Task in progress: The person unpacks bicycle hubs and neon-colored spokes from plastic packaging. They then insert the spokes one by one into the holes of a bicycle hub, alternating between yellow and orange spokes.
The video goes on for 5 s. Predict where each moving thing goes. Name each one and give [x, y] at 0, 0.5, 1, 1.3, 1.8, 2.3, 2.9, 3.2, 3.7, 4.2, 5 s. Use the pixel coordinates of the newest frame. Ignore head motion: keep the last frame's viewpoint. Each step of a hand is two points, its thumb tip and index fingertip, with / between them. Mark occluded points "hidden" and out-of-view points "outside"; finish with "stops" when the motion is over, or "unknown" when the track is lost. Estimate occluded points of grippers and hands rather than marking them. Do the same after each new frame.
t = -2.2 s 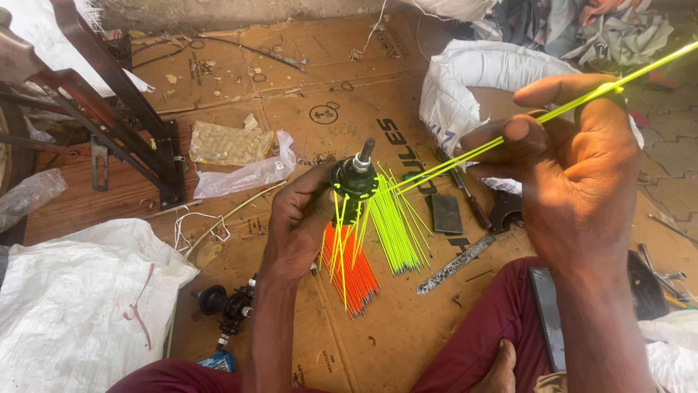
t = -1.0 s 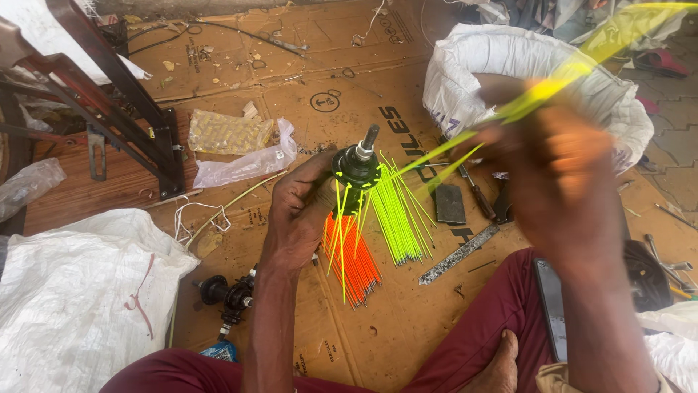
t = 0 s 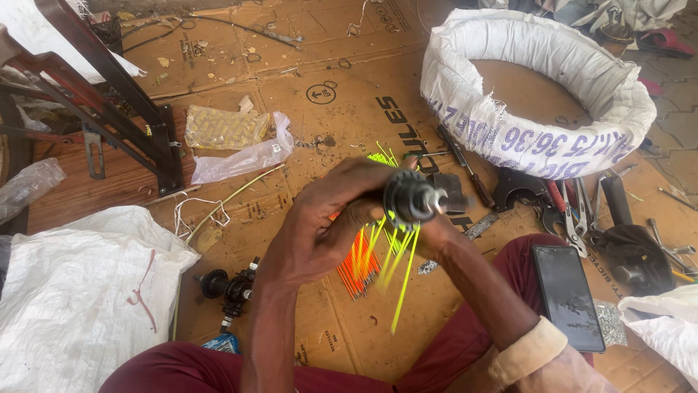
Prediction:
black bicycle hub with neon spokes: [408, 199] [374, 170] [348, 181] [356, 180] [310, 185] [272, 177] [260, 161] [278, 157] [292, 161] [303, 159] [336, 161]
bunch of orange spokes: hidden hidden hidden hidden hidden hidden hidden hidden [404, 209] [393, 198] [483, 105]
left hand: [383, 207]/[396, 175] [352, 182]/[370, 155] [323, 188]/[338, 165] [352, 202]/[360, 178] [314, 205]/[318, 170] [278, 201]/[277, 161] [266, 185]/[259, 140] [279, 182]/[274, 139] [294, 183]/[290, 146] [301, 183]/[304, 147] [334, 180]/[339, 148]
right hand: [377, 201]/[373, 197] [378, 190]/[347, 198] [425, 273]/[377, 300] [426, 271]/[428, 245] [397, 232]/[392, 227] [378, 206]/[386, 210] [359, 232]/[362, 227] [362, 224]/[366, 219] [390, 210]/[394, 202] [384, 223]/[386, 216] [435, 134]/[447, 106]

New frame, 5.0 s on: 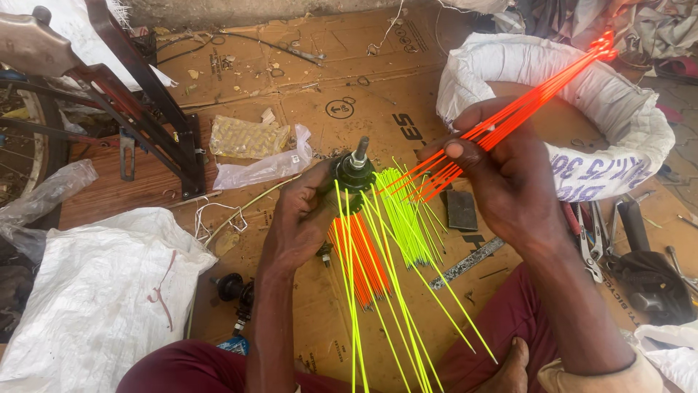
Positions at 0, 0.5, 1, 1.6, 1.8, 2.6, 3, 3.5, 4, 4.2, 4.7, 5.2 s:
black bicycle hub with neon spokes: [353, 174] [365, 177] [361, 176] [365, 177] [362, 176] [372, 176] [346, 166] [360, 171] [363, 173] [363, 173] [347, 168] [348, 169]
bunch of orange spokes: [499, 127] [491, 131] [543, 118] [523, 120] [511, 116] [415, 138] [525, 101] [491, 114] [493, 108] [490, 112] [525, 97] [513, 110]
left hand: [351, 192]/[357, 161] [362, 196]/[370, 174] [357, 194]/[365, 171] [361, 196]/[369, 173] [358, 197]/[367, 164] [367, 198]/[371, 171] [348, 188]/[345, 162] [356, 196]/[356, 161] [358, 196]/[355, 164] [360, 197]/[355, 166] [346, 194]/[340, 166] [346, 192]/[341, 166]
right hand: [452, 152]/[464, 126] [446, 156]/[458, 141] [541, 98]/[546, 98] [498, 115]/[503, 111] [493, 107]/[494, 99] [417, 177]/[422, 160] [507, 100]/[524, 77] [460, 129]/[472, 108] [454, 128]/[463, 121] [449, 130]/[457, 120] [488, 121]/[490, 115] [467, 123]/[482, 106]

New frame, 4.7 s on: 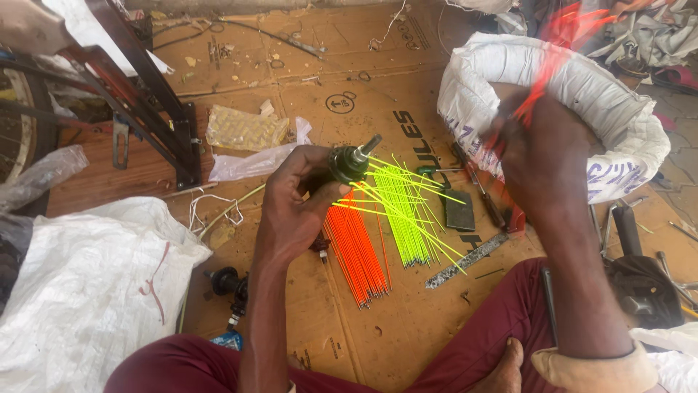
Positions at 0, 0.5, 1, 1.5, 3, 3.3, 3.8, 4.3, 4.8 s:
black bicycle hub with neon spokes: [349, 164] [350, 165] [361, 169] [362, 168] [339, 155] [341, 156] [347, 160] [358, 167] [356, 161]
bunch of orange spokes: [531, 98] [523, 110] [516, 109] [429, 144] [486, 169] [483, 165] [485, 171] [472, 162] [461, 174]
left hand: [346, 190]/[341, 162] [347, 187]/[343, 161] [355, 192]/[351, 165] [355, 192]/[352, 166] [345, 176]/[329, 153] [347, 179]/[332, 155] [351, 182]/[338, 157] [358, 187]/[347, 161] [356, 181]/[344, 157]
right hand: [493, 121]/[495, 115] [476, 122]/[491, 105] [477, 118]/[489, 103] [444, 182]/[440, 170] [450, 189]/[456, 168] [448, 176]/[461, 161] [445, 182]/[456, 167] [437, 186]/[435, 168] [429, 204]/[424, 196]

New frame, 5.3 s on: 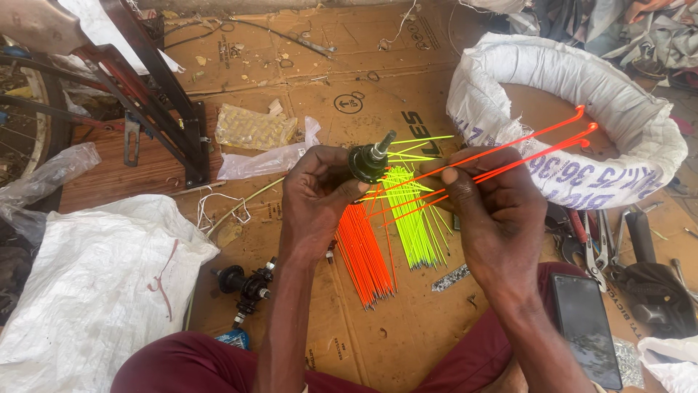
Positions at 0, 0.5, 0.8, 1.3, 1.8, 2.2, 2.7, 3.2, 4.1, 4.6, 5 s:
black bicycle hub with neon spokes: [368, 163] [344, 153] [326, 149] [351, 159] [374, 170] [375, 171] [382, 174] [386, 183] [340, 164] [351, 166] [369, 174]
bunch of orange spokes: [480, 172] [407, 245] [421, 284] [490, 188] [485, 191] [558, 161] [544, 165] [497, 178] [493, 213] [574, 167] [525, 179]
left hand: [367, 184]/[354, 161] [349, 175]/[332, 152] [333, 169]/[314, 149] [354, 181]/[341, 157] [369, 190]/[364, 163] [369, 191]/[363, 164] [372, 193]/[368, 167] [375, 203]/[374, 175] [327, 182]/[308, 177] [339, 184]/[322, 177] [353, 190]/[334, 181]
right hand: [452, 175]/[452, 163] [405, 252]/[403, 245] [413, 257]/[409, 264] [474, 200]/[470, 184] [469, 204]/[459, 180] [582, 141]/[622, 138] [541, 151]/[579, 143] [476, 199]/[477, 197] [462, 221]/[474, 212] [573, 170]/[579, 167] [462, 195]/[480, 176]

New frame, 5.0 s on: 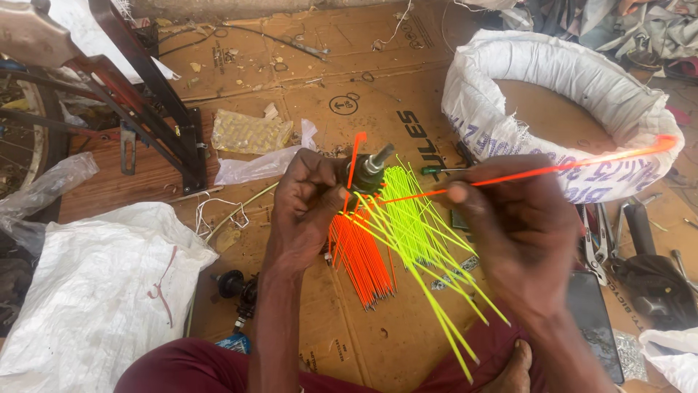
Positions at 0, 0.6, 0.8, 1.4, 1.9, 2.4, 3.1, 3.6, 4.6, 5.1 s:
black bicycle hub with neon spokes: [364, 175] [369, 175] [370, 174] [368, 178] [374, 190] [337, 185] [343, 172] [337, 172] [349, 169] [350, 168]
bunch of orange spokes: [518, 176] [503, 187] [505, 189] [483, 186] hidden hidden hidden hidden hidden hidden
bunch of orange spokes: hidden hidden hidden hidden hidden hidden hidden hidden [535, 139] [513, 125]
left hand: [348, 191]/[329, 183] [356, 189]/[337, 181] [356, 189]/[337, 182] [355, 192]/[335, 184] [361, 202]/[337, 196] [319, 197]/[301, 200] [327, 181]/[308, 187] [321, 181]/[303, 187] [333, 191]/[315, 182] [338, 178]/[316, 181]
right hand: [456, 193]/[473, 174] [444, 202]/[463, 188] [443, 202]/[462, 188] [489, 200]/[529, 140] [466, 189]/[457, 171] [387, 239]/[388, 236] [398, 221]/[398, 222] [375, 233]/[379, 232] [496, 149]/[511, 141] [482, 129]/[506, 117]

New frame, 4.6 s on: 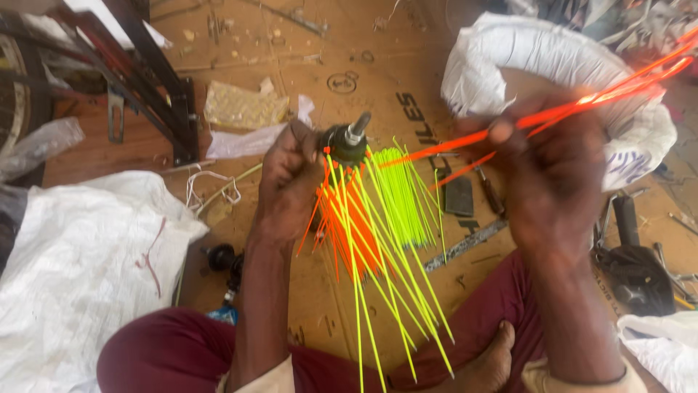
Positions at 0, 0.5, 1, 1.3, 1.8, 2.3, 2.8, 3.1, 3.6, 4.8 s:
black bicycle hub with neon spokes: [346, 145] [347, 144] [357, 154] [353, 152] [349, 147] [337, 136] [359, 142] [360, 142] [355, 142] [403, 179]
bunch of orange spokes: [534, 120] [513, 104] [488, 105] [483, 110] [418, 145] [446, 150] [500, 125] [494, 135] [413, 148] hidden
left hand: [328, 167]/[310, 157] [333, 153]/[311, 155] [340, 163]/[322, 163] [337, 159]/[318, 162] [333, 160]/[314, 161] [325, 151]/[304, 149] [343, 157]/[326, 157] [343, 158]/[326, 156] [339, 156]/[320, 157] [377, 185]/[359, 183]
right hand: [495, 128]/[510, 121] [482, 107]/[508, 95] [456, 124]/[472, 96] [459, 126]/[460, 112] [418, 179]/[414, 168] [455, 188]/[433, 173] [448, 136]/[460, 119] [452, 144]/[464, 131] [425, 184]/[416, 166] [377, 209]/[353, 214]

